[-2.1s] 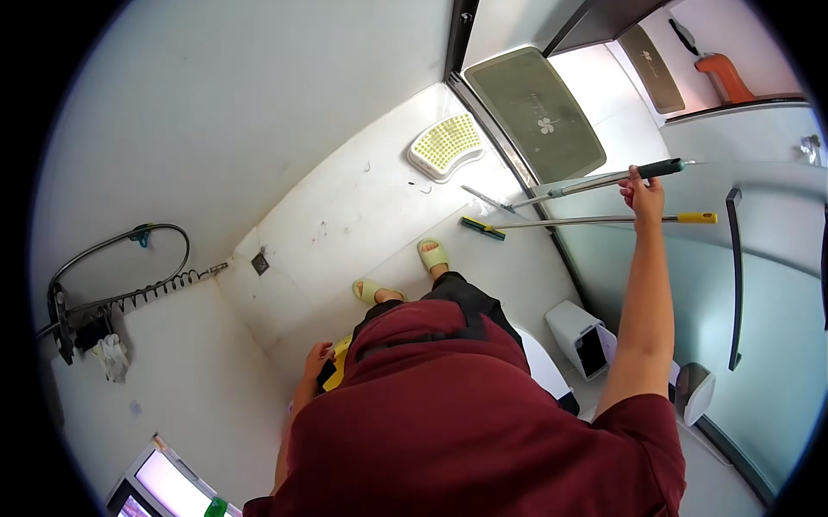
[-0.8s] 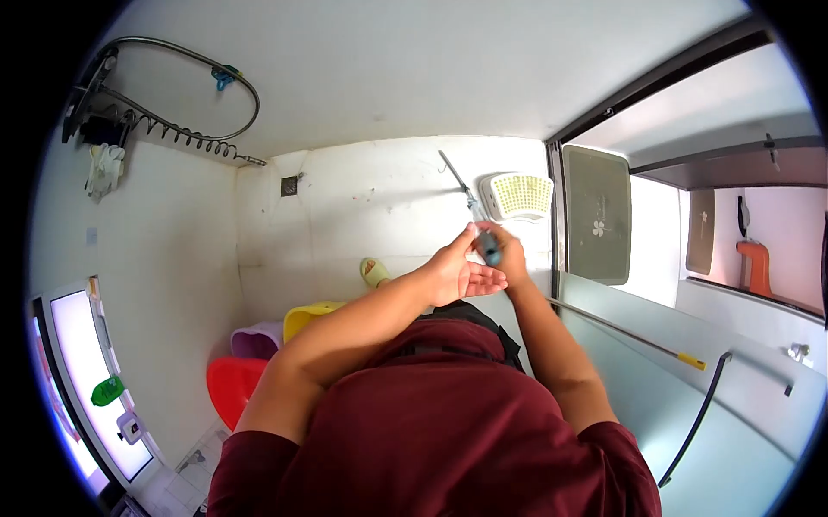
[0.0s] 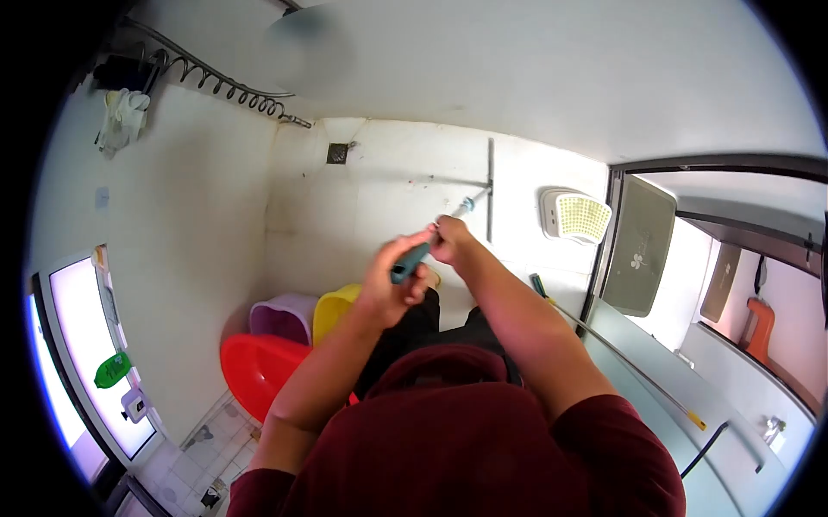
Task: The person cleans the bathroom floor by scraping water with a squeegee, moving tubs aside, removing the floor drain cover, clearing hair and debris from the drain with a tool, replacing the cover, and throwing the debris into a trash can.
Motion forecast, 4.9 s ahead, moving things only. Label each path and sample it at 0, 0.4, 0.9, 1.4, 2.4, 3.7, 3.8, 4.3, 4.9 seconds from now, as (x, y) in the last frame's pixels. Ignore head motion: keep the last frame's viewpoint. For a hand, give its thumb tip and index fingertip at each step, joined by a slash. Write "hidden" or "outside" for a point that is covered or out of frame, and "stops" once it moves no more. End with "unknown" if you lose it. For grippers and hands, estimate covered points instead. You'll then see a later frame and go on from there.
long-handled floor squeegee with dark grip: (464, 207) (344, 181) (502, 212) (389, 202) (306, 198) (260, 164) (259, 167) (296, 174) (419, 143)
left hand: (405, 239)/(430, 240) (286, 263)/(296, 250) (334, 284)/(340, 267) (314, 352)/(318, 350) (325, 368)/(330, 365) (406, 359)/(406, 356) (406, 364)/(407, 362) (381, 360)/(382, 356) (346, 359)/(349, 356)
right hand: (435, 220)/(433, 222) (333, 213)/(333, 218) (486, 221)/(489, 226) (372, 226)/(369, 229) (373, 207)/(386, 203) (298, 146)/(301, 144) (299, 151)/(302, 151) (343, 156)/(346, 154) (519, 94)/(490, 85)

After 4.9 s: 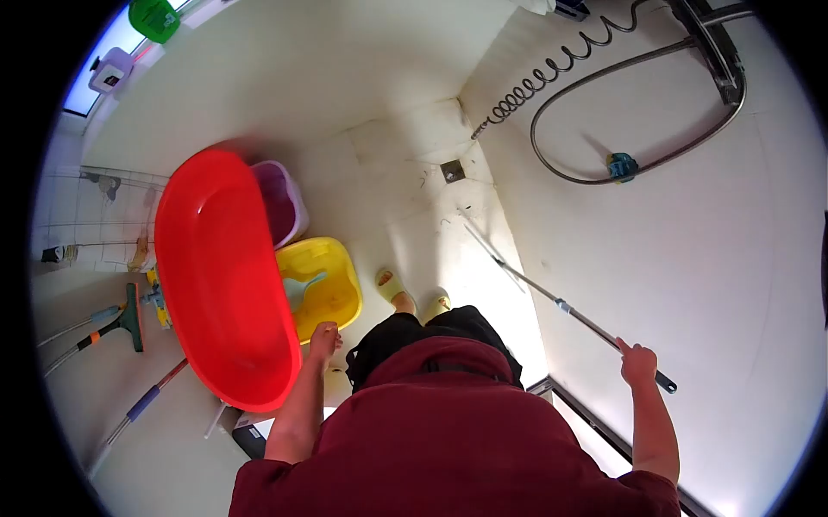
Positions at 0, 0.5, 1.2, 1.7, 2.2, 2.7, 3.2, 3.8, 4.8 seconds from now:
long-handled floor squeegee with dark grip: (563, 305) (550, 286) (475, 254) (476, 238) (458, 229) (462, 260) (470, 265) (473, 288) (535, 269)
left hand: (335, 328)/(337, 326) (345, 321)/(344, 318) (347, 340)/(347, 339) (359, 322)/(358, 317) (346, 338)/(346, 336) (352, 343)/(352, 340) (354, 347)/(353, 343) (365, 337)/(363, 333) (336, 307)/(335, 303)
right hand: (625, 359)/(621, 340) (604, 347)/(603, 329) (517, 307)/(513, 305) (511, 288)/(508, 296) (496, 282)/(496, 287) (505, 311)/(502, 309) (509, 313)/(511, 320) (521, 347)/(522, 334) (548, 338)/(545, 327)

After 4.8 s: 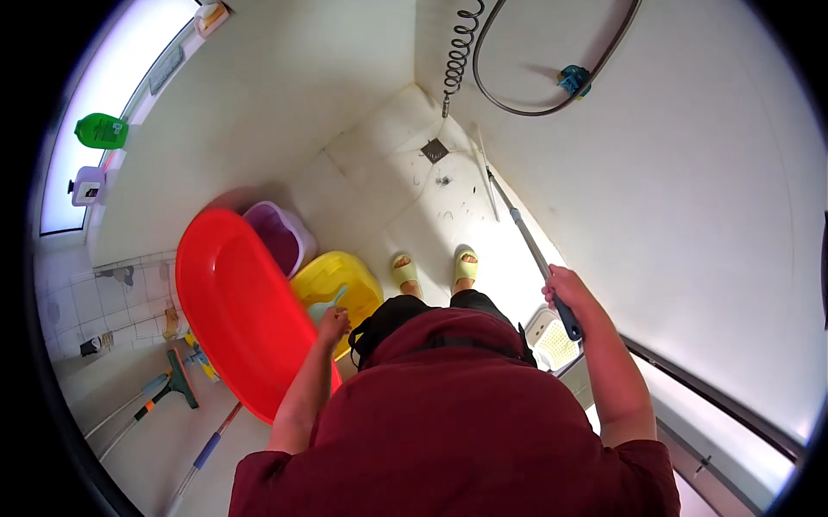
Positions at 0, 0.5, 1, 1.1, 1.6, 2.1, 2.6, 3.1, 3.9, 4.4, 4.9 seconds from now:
long-handled floor squeegee with dark grip: (515, 215) (502, 221) (485, 213) (478, 210) (452, 194) (455, 200) (463, 224) (459, 193) (441, 156) (469, 174) (507, 245)
left hand: (346, 312)/(346, 309) (337, 296)/(339, 292) (439, 278)/(455, 247) (452, 291)/(469, 248) (438, 251)/(439, 233) (430, 283)/(440, 261) (444, 254)/(450, 245) (415, 191)/(426, 187) (381, 148)/(396, 143) (421, 225)/(429, 208) (455, 310)/(470, 295)
right hand: (550, 282)/(547, 271) (520, 280)/(521, 273) (478, 246)/(477, 251) (467, 240)/(464, 245) (429, 219)/(422, 225) (432, 241)/(423, 246) (439, 242)/(432, 243) (408, 185)/(405, 185) (382, 141)/(381, 141) (414, 197)/(411, 204) (459, 275)/(458, 279)

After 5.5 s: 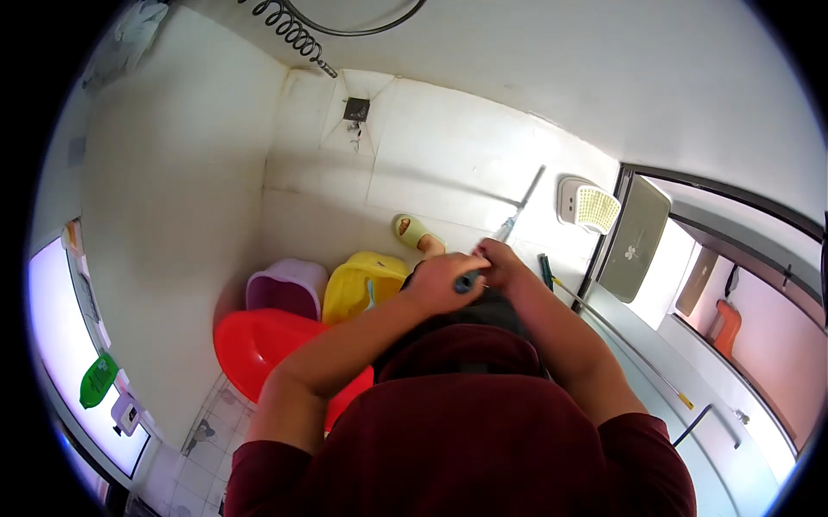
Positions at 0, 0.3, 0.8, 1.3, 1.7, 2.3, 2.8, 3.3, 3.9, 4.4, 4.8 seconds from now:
long-handled floor squeegee with dark grip: (508, 225) (450, 193) (387, 168) (337, 166) (309, 172) (328, 193) (286, 119) (337, 120) (382, 149) (315, 224) (329, 127)
left hand: (479, 282)/(486, 263) (395, 251)/(412, 233) (307, 239)/(326, 218) (252, 250)/(261, 227) (272, 303)/(269, 279) (354, 359)/(326, 342) (488, 369)/(477, 367) (499, 348)/(490, 346) (527, 358)/(523, 355) (554, 313)/(546, 312) (548, 300)/(541, 300)
right hand: (476, 245)/(478, 249) (399, 211)/(392, 214) (330, 192)/(323, 196) (279, 200)/(273, 206) (279, 236)/(281, 241) (414, 229)/(425, 231) (326, 129)/(335, 129) (406, 117)/(409, 120) (473, 145)/(463, 140) (316, 162)/(313, 158) (357, 53)/(347, 54)

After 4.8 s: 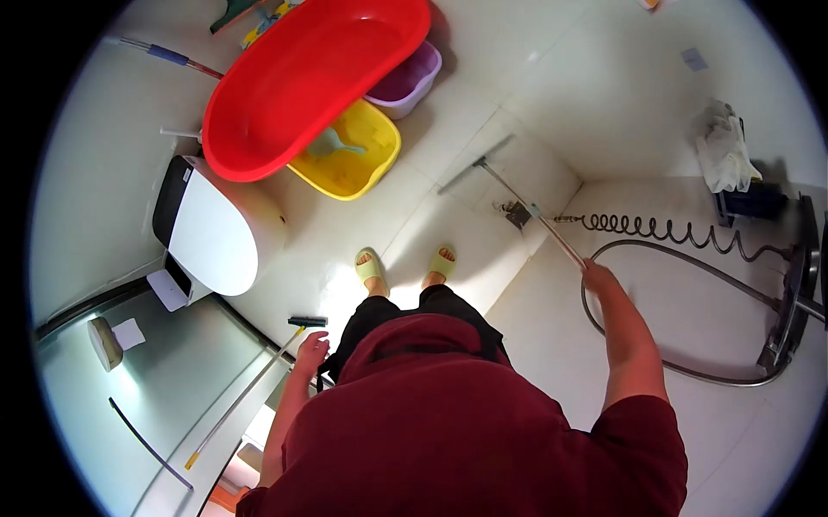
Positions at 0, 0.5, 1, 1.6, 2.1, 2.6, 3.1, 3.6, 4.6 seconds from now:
long-handled floor squeegee with dark grip: (536, 212) (545, 223) (538, 221) (510, 249) (504, 297) (449, 388) (460, 393) stops
left hand: (327, 341)/(326, 334) (322, 326)/(323, 319) (311, 338)/(313, 333) (301, 313)/(304, 307) (271, 296)/(274, 294) (335, 236)/(340, 230) (363, 216)/(363, 208) (417, 182)/(418, 176) (545, 106)/(551, 106)
right hand: (582, 269)/(584, 260) (571, 289)/(567, 288) (541, 276)/(536, 277) (506, 309)/(503, 311) (489, 394)/(482, 396) (475, 465)/(467, 461) (495, 457)/(494, 453) (496, 460)/(483, 456) (553, 254)/(556, 256)

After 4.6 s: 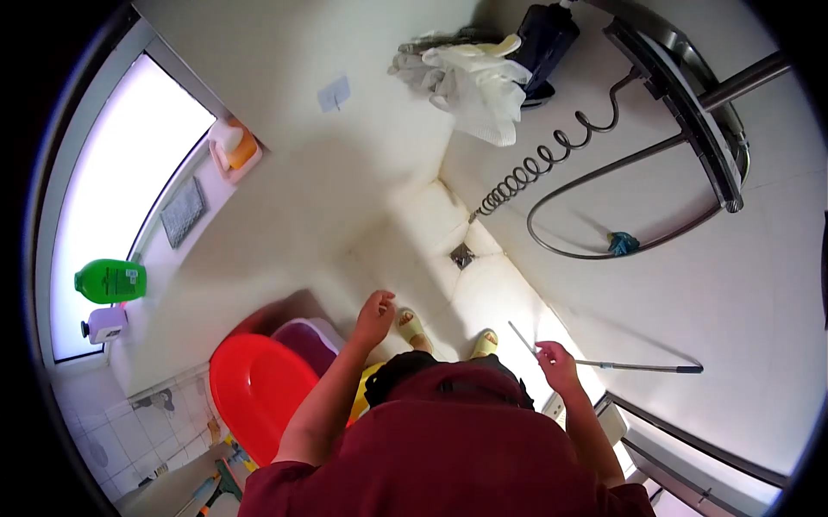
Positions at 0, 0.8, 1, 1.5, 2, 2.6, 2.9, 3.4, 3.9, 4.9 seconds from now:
thin black cleaning brush: (440, 39) (457, 37) (458, 29) (394, 86) (464, 291) (491, 269) (466, 269) (468, 266) (463, 262) (455, 278)
left hand: (392, 308)/(391, 298) (435, 40)/(426, 39) (435, 27)/(424, 31) (366, 150)/(369, 151) (468, 333)/(467, 316) (443, 250)/(442, 242) (453, 244)/(452, 236) (448, 244)/(448, 235) (441, 246)/(441, 237) (444, 309)/(439, 299)
right hand: (539, 354)/(540, 346) (529, 409)/(533, 404) (526, 417)/(530, 413) (526, 355)/(526, 356) (464, 304)/(462, 302) (484, 275)/(489, 269) (468, 277)/(467, 268) (471, 275)/(469, 267) (467, 272)/(463, 264) (471, 284)/(463, 279)

